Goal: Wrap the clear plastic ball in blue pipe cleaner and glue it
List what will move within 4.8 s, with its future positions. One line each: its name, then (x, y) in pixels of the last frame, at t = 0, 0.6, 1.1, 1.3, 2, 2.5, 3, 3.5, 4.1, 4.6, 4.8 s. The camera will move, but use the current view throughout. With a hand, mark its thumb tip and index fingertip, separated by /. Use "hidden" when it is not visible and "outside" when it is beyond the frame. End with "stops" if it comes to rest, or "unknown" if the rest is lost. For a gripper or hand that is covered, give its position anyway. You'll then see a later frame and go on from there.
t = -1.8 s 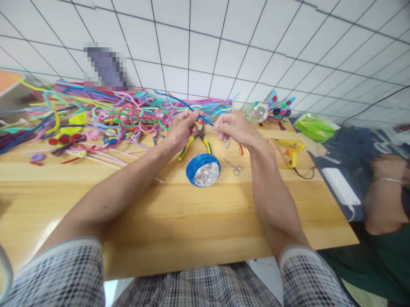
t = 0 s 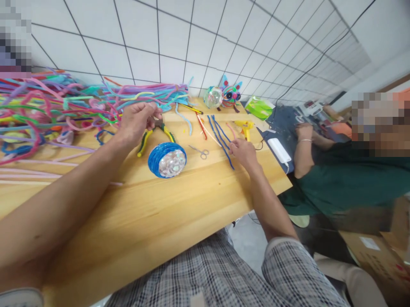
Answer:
blue pipe cleaner: hidden hidden hidden hidden outside outside hidden (88, 31) (185, 68) (161, 81) (166, 93)
left hand: (157, 103)/(159, 114) (147, 83)/(146, 93) (49, 102)/(51, 111) outside/(2, 105) outside outside unknown

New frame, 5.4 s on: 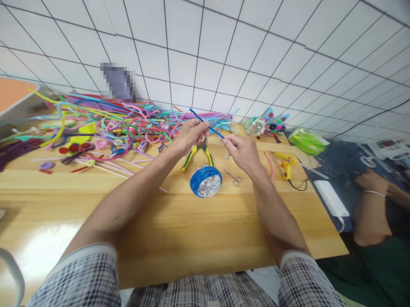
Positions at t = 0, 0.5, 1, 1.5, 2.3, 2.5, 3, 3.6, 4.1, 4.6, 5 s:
blue pipe cleaner: (220, 136) (222, 139) (222, 143) (223, 145) (225, 143) (225, 142) (221, 142) (221, 144) (222, 142) (220, 141) (216, 140)
left hand: (214, 122)/(205, 132) (217, 122)/(205, 134) (205, 115)/(195, 127) (199, 113)/(199, 123) (203, 108)/(203, 125) (207, 112)/(206, 127) (209, 111)/(206, 129) (214, 117)/(208, 135) (211, 114)/(202, 132) (220, 124)/(210, 140) (215, 124)/(206, 138)

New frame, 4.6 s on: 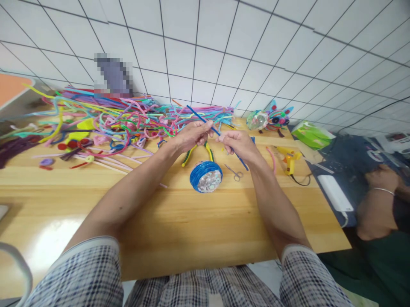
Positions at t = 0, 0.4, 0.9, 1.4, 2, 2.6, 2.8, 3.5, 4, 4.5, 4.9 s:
blue pipe cleaner: (220, 135) (216, 134) (214, 133) (214, 134) (206, 125) (205, 125) (210, 128) (214, 138) (218, 138) (273, 145) (268, 164)
left hand: (220, 117)/(210, 134) (215, 117)/(206, 133) (213, 116)/(202, 130) (219, 123)/(210, 138) (217, 117)/(207, 132) (214, 116)/(202, 129) (218, 120)/(209, 133) (213, 117)/(209, 127) (214, 116)/(207, 127) (212, 122)/(214, 130) (209, 121)/(210, 130)
right hand: (218, 139)/(220, 145) (218, 140)/(219, 146) (218, 142)/(222, 149) (218, 142)/(217, 148) (219, 144)/(221, 147) (218, 141)/(220, 146) (218, 140)/(221, 144) (218, 142)/(221, 146) (219, 142)/(221, 145) (267, 143)/(269, 145) (264, 157)/(264, 161)

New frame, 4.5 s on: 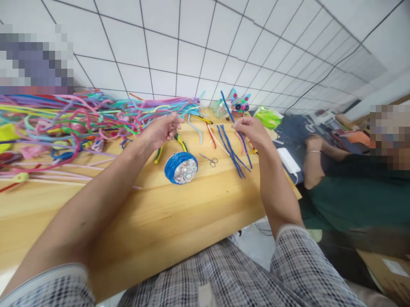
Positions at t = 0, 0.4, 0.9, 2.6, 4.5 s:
blue pipe cleaner: (236, 127) (237, 146) (236, 155) stops
left hand: (178, 113)/(181, 121) (175, 112)/(178, 122) (174, 113)/(179, 117) (114, 136)/(115, 141) outside
right hand: (232, 126)/(234, 129) (233, 141)/(234, 145) (234, 138)/(233, 140) (229, 143)/(229, 144) (224, 148)/(226, 149)

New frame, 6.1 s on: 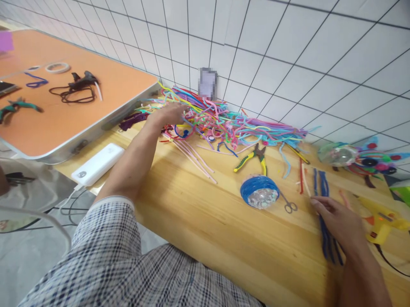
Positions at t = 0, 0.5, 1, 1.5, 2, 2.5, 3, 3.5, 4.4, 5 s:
bunch of pale pink pipe cleaners: (193, 157) (193, 157) (193, 157) (193, 157) (193, 157) (193, 157) (193, 157) (193, 157) (195, 158) (203, 151)
tangle of multicolored pipe cleaners: (200, 121) (197, 119) (194, 117) (191, 115) (185, 112) (184, 113) (188, 116) stops

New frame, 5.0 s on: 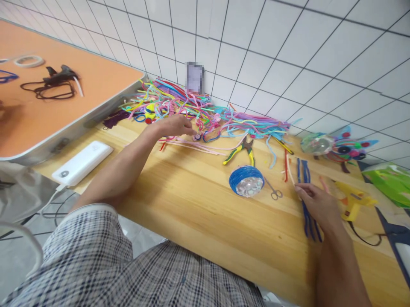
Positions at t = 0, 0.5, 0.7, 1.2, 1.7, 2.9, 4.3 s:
bunch of pale pink pipe cleaners: (192, 147) (192, 147) (192, 147) (192, 147) (183, 147) hidden (173, 65)
left hand: (195, 134)/(190, 137) (182, 121)/(180, 109) (173, 134)/(171, 120) (171, 121)/(170, 113) (177, 146)/(178, 148) unknown
right hand: (297, 188)/(294, 188) (295, 189)/(293, 190) (295, 189)/(293, 189) (295, 189)/(293, 190) (295, 188)/(294, 190) (293, 189)/(292, 190) (292, 155)/(288, 154)

